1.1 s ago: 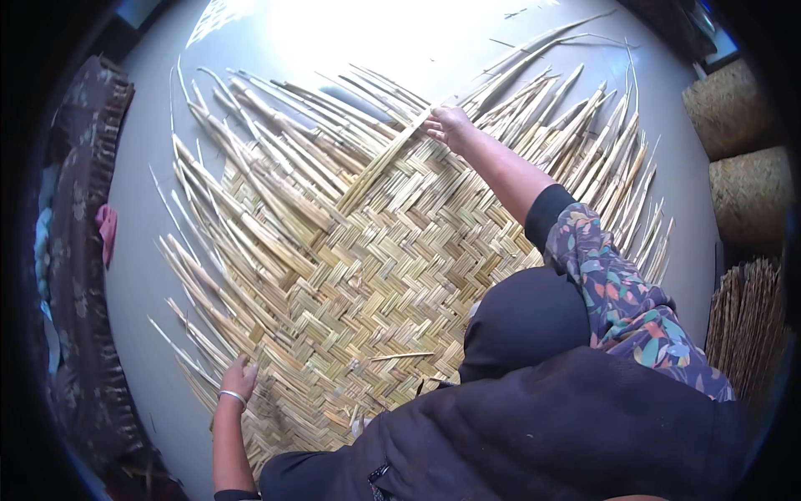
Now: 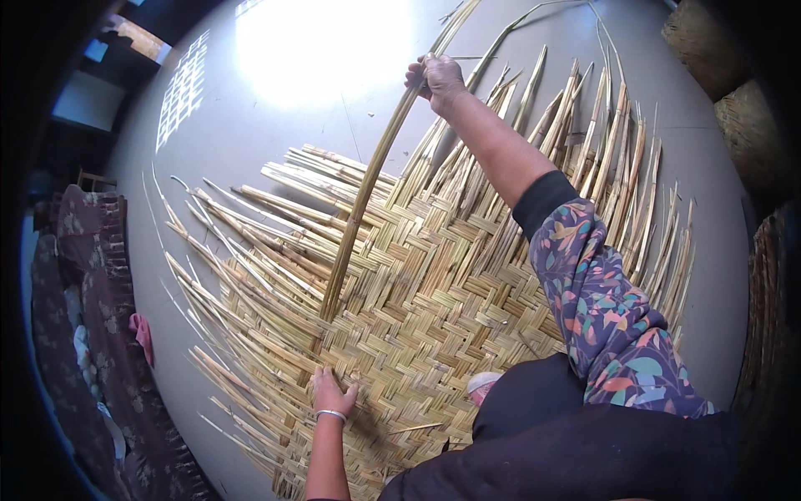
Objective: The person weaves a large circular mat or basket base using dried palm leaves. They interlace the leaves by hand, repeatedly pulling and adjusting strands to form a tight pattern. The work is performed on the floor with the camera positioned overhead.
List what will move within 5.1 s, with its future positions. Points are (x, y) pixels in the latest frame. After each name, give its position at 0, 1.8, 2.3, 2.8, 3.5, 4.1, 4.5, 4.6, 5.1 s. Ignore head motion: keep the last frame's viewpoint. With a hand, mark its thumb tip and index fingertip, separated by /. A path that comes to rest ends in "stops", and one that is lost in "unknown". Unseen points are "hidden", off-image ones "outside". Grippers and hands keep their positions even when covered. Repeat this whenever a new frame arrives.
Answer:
split dried palm leaf strip: (382, 150) (366, 303) (367, 261) (382, 186) (277, 254) (272, 274) (251, 281) (252, 284) (332, 226)
left hand: (356, 387)/(327, 368) (178, 275)/(195, 275) (228, 303)/(242, 294) (340, 287)/(324, 279) (316, 286)/(319, 303) (311, 290)/(316, 304) (308, 293)/(314, 303) (309, 293)/(315, 300) (333, 286)/(334, 286)
right hand: (426, 56)/(420, 59) (244, 247)/(243, 239) (288, 126)/(279, 119) (470, 58)/(461, 60) (305, 245)/(312, 236) (301, 255)/(311, 250) (302, 251)/(309, 252) (301, 253)/(308, 254) (326, 199)/(321, 195)

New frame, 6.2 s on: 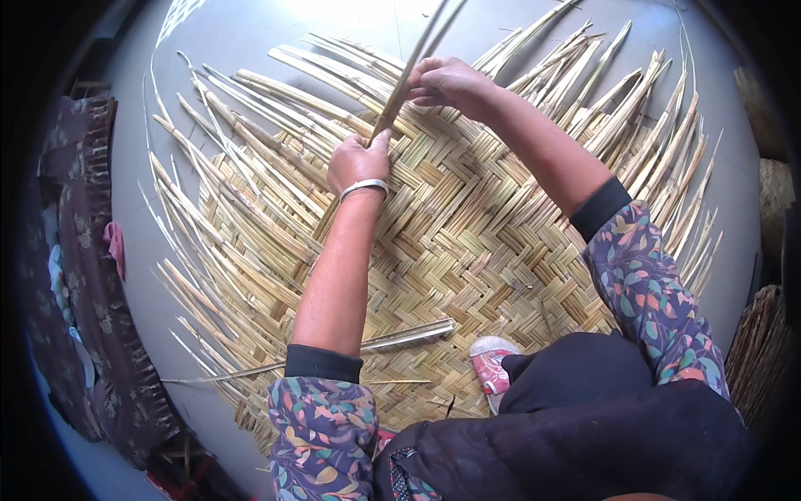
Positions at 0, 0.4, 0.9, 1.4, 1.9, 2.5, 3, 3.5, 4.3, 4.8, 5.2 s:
split dried palm leaf strip: (393, 106) (329, 108) (297, 127) (374, 97) (424, 99) (432, 74) (391, 65) (378, 75) (375, 163) hidden hidden
long tapered palm leaf strip: (369, 346) (369, 346) (369, 346) (369, 346) (369, 346) (369, 346) (369, 346) (369, 346) (369, 346) (369, 346) (304, 364)
left hand: (387, 135)/(368, 155) (357, 134)/(355, 151) (344, 145)/(341, 152) (371, 144)/(362, 138) (362, 151)/(358, 147) (428, 94)/(403, 102) (407, 86)/(395, 98) (407, 91)/(397, 89) (315, 310)/(312, 301) (340, 382)/(326, 368) (300, 353)/(295, 344)
right hand: (412, 85)/(403, 85) (360, 110)/(362, 101) (351, 125)/(346, 111) (368, 62)/(364, 56) (445, 71)/(438, 67) (454, 39)/(451, 55) (417, 82)/(414, 76) (416, 73)/(415, 67) (414, 102)/(431, 77) (405, 172)/(396, 142) (430, 355)/(416, 347)

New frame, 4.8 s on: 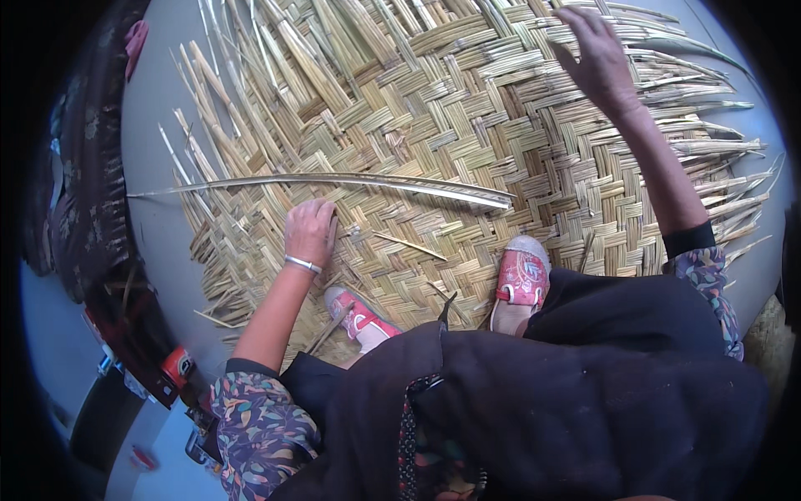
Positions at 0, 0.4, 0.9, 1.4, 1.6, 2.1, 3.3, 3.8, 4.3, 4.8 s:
long tapered palm leaf strip: (344, 179) (322, 173) (327, 126) (437, 69) (324, 54) (313, 37) (332, 2) (331, 18) (360, 10) (365, 2)
left hand: (337, 225)/(329, 203) (308, 174)/(307, 161) (404, 122)/(416, 108) (342, 125)/(331, 138) (299, 96)/(300, 105) (314, 57)/(315, 49) (321, 38)/(327, 27) (310, 57)/(308, 68) (325, 73)/(315, 91) (327, 73)/(318, 92)
right hand: (551, 41)/(563, 13) (479, 225)/(470, 208) (491, 138)/(464, 138) (557, 37)/(532, 38) (491, 7)/(473, 21) (357, 24)/(377, 19) outside outside outside outside

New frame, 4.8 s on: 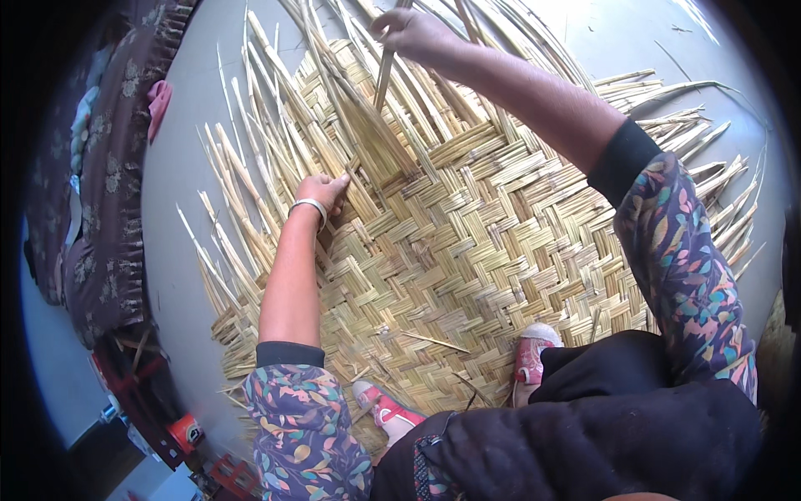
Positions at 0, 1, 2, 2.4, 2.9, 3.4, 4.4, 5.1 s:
long tapered palm leaf strip: (380, 100) (419, 98) (434, 143) (446, 136) (458, 121) (422, 104) (421, 105) (450, 113)
left hand: (350, 175)/(341, 192) (335, 177)/(325, 195) (344, 187)/(327, 200) (397, 153)/(390, 142) (445, 137)/(428, 144) (428, 129)/(419, 141) (426, 129)/(419, 141) (449, 54)/(435, 58)
right hand: (386, 42)/(372, 36) (464, 62)/(450, 55) (501, 99)/(495, 92) (510, 103)/(501, 95) (504, 97)/(498, 94) (466, 84)/(471, 76) (474, 85)/(476, 76) (461, 61)/(456, 68)

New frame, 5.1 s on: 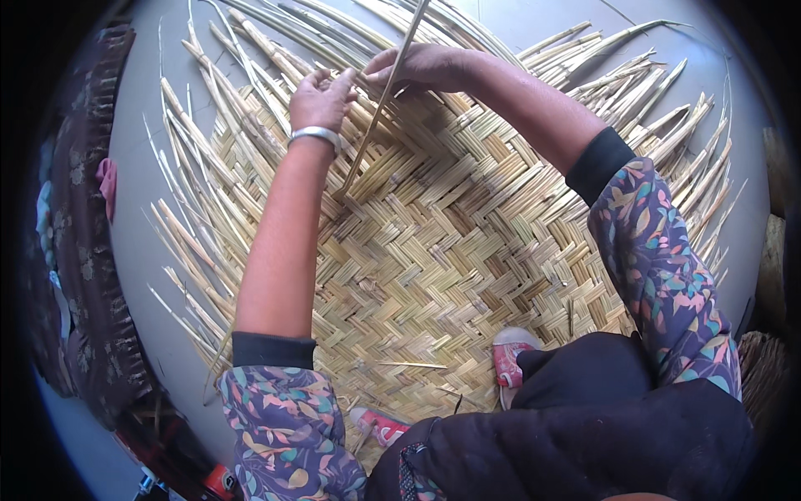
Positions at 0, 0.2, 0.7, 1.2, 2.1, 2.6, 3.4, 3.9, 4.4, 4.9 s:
long tapered palm leaf strip: (369, 135) (373, 129) (362, 133) (375, 132) (375, 127) (373, 133) (382, 125) (374, 139) (396, 125) (400, 119)
left hand: (352, 74)/(342, 80) (377, 66)/(365, 75) (356, 83)/(349, 90) (356, 82)/(353, 84) (382, 93)/(378, 98) (376, 100)/(369, 101) (393, 95)/(388, 100) (372, 115)/(369, 115) (415, 99)/(407, 103) (410, 99)/(404, 107)
right hand: (365, 78)/(365, 85) (375, 79)/(375, 81) (364, 100)/(364, 99) (399, 118)/(392, 110) (412, 127)/(418, 121) (406, 118)/(398, 115) (422, 129)/(419, 125) (416, 137)/(397, 132) (433, 126)/(434, 120) (504, 209)/(516, 202)

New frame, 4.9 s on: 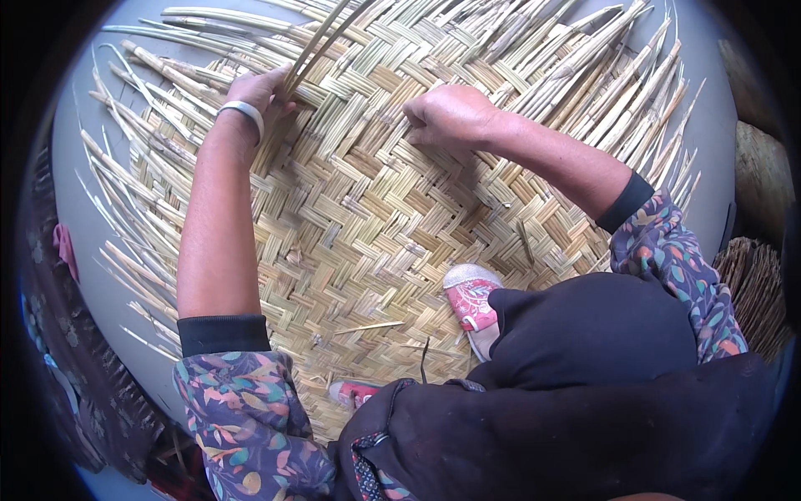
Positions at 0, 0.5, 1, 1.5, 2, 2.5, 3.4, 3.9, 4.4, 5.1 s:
long tapered palm leaf strip: (288, 88) (291, 88) (291, 88) (293, 89) (293, 90) (294, 87) (261, 134) stops
left hand: (288, 65)/(287, 75) (293, 65)/(285, 75) (293, 64)/(282, 79) (299, 66)/(293, 75) (298, 67)/(288, 75) (298, 69)/(286, 75) (403, 153)/(402, 117) (399, 166)/(415, 140) (390, 164)/(411, 141) (395, 164)/(401, 144)

